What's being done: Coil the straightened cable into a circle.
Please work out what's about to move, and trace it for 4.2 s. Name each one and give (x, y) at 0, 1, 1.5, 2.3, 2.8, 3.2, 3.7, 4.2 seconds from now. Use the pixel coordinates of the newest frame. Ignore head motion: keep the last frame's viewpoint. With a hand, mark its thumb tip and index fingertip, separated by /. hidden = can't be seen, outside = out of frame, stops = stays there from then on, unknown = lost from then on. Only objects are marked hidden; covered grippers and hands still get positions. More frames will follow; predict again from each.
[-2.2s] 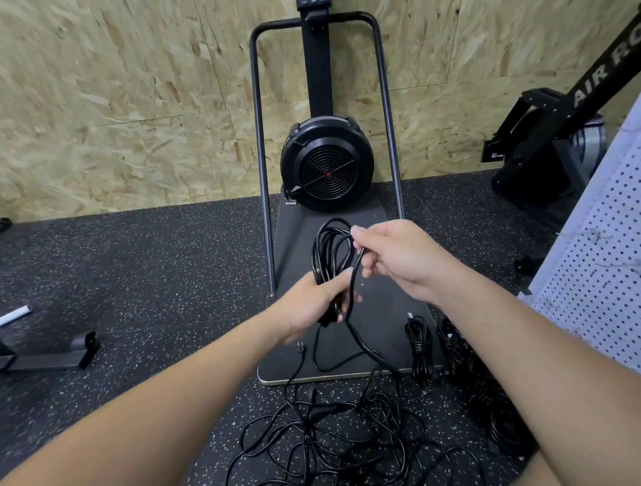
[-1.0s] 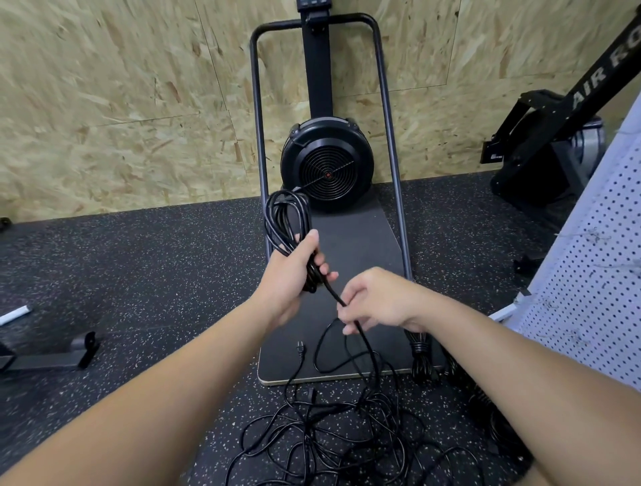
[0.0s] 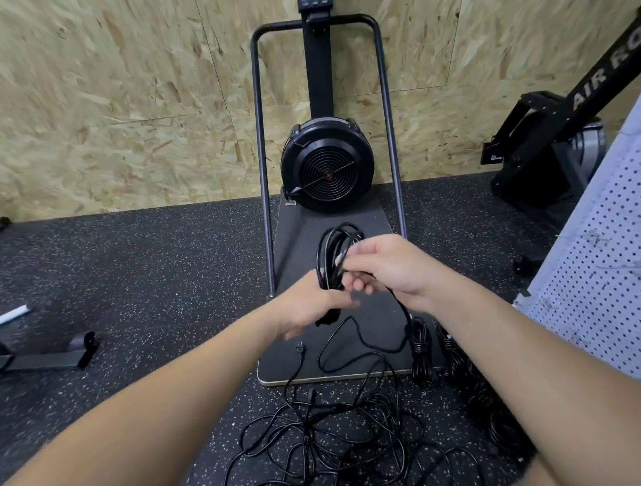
black power cable: (333, 264) (341, 263) (350, 275) (365, 280) (366, 272) (348, 245) (293, 223) (336, 264)
left hand: (355, 306)/(347, 296) (370, 281)/(373, 286) (374, 297)/(365, 311) (389, 316)/(374, 323) (386, 294)/(367, 317) (366, 262)/(374, 282) (315, 236)/(311, 251) (352, 306)/(353, 296)
right hand: (341, 265)/(341, 274) (362, 229)/(372, 238) (351, 254)/(360, 261) (351, 223)/(349, 237) (365, 213)/(354, 235) (372, 227)/(348, 255) (347, 290)/(363, 300) (346, 274)/(346, 267)

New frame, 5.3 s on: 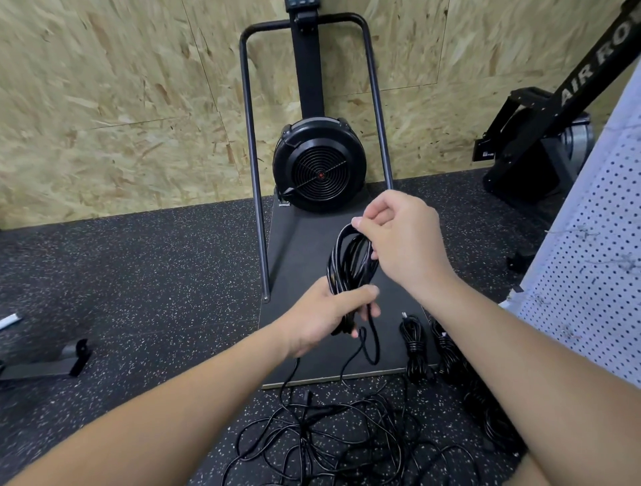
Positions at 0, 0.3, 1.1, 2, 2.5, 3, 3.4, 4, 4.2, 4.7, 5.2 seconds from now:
black power cable: (350, 271) (319, 243) (314, 246) (299, 250) (328, 263) (278, 220) (292, 236) (301, 241) (288, 238) (336, 266) (339, 266)
left hand: (373, 289)/(374, 303) (336, 256)/(337, 285) (337, 252)/(334, 276) (329, 262)/(324, 282) (349, 287)/(351, 292) (306, 235)/(303, 245) (320, 245)/(308, 264) (316, 271)/(316, 269) (306, 264)/(302, 267) (357, 282)/(357, 298) (361, 296)/(363, 290)
right hand: (360, 216)/(369, 220) (368, 279)/(351, 265) (333, 267)/(337, 262) (347, 239)/(345, 252) (354, 225)/(358, 227) (333, 333)/(334, 311) (337, 257)/(346, 260) (339, 279)/(349, 274) (343, 262)/(353, 269) (360, 222)/(360, 230) (366, 216)/(371, 226)

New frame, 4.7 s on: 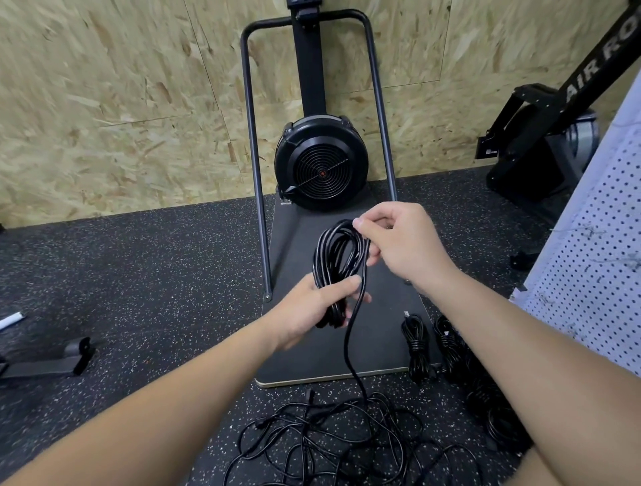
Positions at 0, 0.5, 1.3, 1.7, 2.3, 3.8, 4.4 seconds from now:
black power cable: (338, 265) (341, 265) (264, 223) (315, 263) (351, 289) (345, 281) (318, 286)
left hand: (359, 281)/(359, 297) (363, 295)/(365, 289) (291, 232)/(290, 237) (334, 279)/(331, 283) (356, 330)/(369, 326) (319, 313)/(314, 301) (308, 298)/(298, 294)
right hand: (362, 220)/(362, 229) (368, 214)/(373, 224) (333, 317)/(347, 319) (344, 252)/(356, 254) (336, 250)/(343, 255) (351, 276)/(356, 289) (316, 317)/(335, 322)

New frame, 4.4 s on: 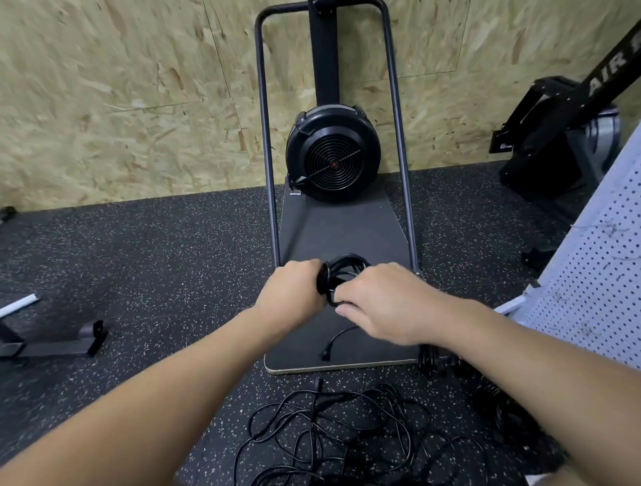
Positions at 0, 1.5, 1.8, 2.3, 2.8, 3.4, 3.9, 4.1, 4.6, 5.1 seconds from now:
black power cable: (338, 276) (351, 295) (384, 327) (361, 287) (338, 261) (390, 291) (360, 246) (355, 246) (351, 259) (343, 273)
left hand: (325, 288)/(316, 284) (341, 316)/(326, 290) (365, 342)/(358, 321) (357, 311)/(357, 268) (334, 283)/(319, 268) (392, 323)/(380, 300) (375, 269)/(362, 264) (369, 268)/(357, 260) (376, 277)/(366, 280) (371, 303)/(350, 270)
right hand: (336, 306)/(356, 312) (363, 267)/(375, 281) (374, 258)/(383, 264) (388, 298)/(398, 309) (360, 294)/(383, 307) (387, 259)/(391, 270) (392, 269)/(373, 251) (387, 263)/(372, 252) (370, 244)/(399, 260) (351, 275)/(352, 280)

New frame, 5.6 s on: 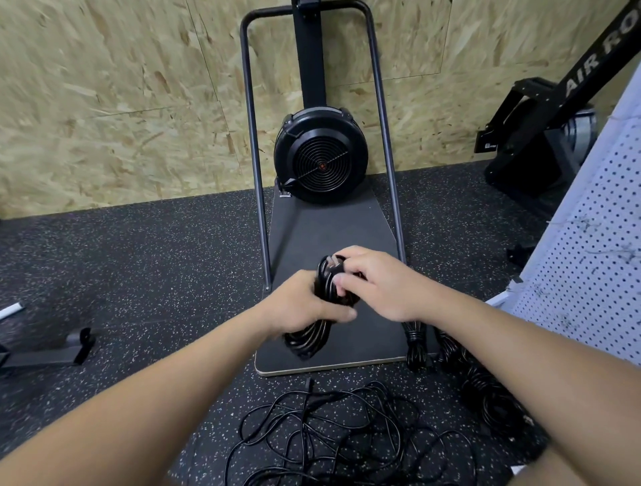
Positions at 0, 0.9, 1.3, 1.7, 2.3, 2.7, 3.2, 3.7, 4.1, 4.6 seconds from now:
black power cable: (327, 291) (324, 271) (333, 281) (353, 289) (359, 286) (370, 285) (375, 297) (375, 288) (375, 287) (383, 301)
left hand: (351, 315)/(340, 303) (327, 254)/(321, 264) (336, 273)/(337, 258) (339, 266)/(352, 258) (343, 267)/(337, 269) (350, 269)/(343, 269) (346, 276)/(338, 275) (347, 268)/(339, 265) (346, 269)/(337, 266) (357, 267)/(349, 263)
right hand: (339, 278)/(346, 297) (335, 246)/(347, 276) (348, 253)/(363, 281) (356, 249)/(383, 276) (367, 252)/(360, 269) (363, 244)/(359, 257) (350, 253)/(357, 272) (357, 254)/(359, 256) (356, 261)/(347, 248) (360, 274)/(346, 248)

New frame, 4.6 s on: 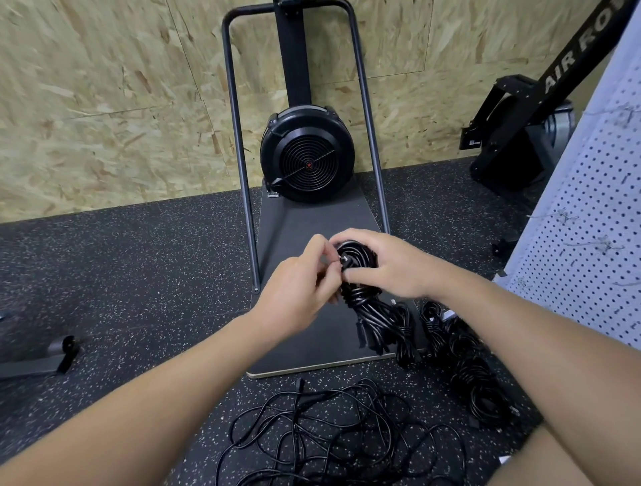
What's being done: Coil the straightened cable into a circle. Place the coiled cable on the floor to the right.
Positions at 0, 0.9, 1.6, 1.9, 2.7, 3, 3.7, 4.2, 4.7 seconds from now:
black power cable: (367, 299) (343, 297) (335, 294) (344, 296) (345, 277) (345, 272) (379, 288) (378, 319) (368, 304)
left hand: (340, 266)/(331, 262) (325, 241)/(353, 254) (327, 241)/(345, 255) (348, 245)/(352, 248) (373, 291)/(346, 248) (368, 279)/(350, 259) (377, 299)/(379, 286) (372, 333)/(366, 323) (347, 315)/(346, 307)
right hand: (343, 273)/(329, 247) (330, 255)/(322, 234) (326, 224)/(324, 217) (339, 212)/(327, 233) (337, 217)/(334, 249) (344, 210)/(337, 236) (384, 300)/(383, 298) (385, 332)/(389, 321) (355, 308)/(355, 306)

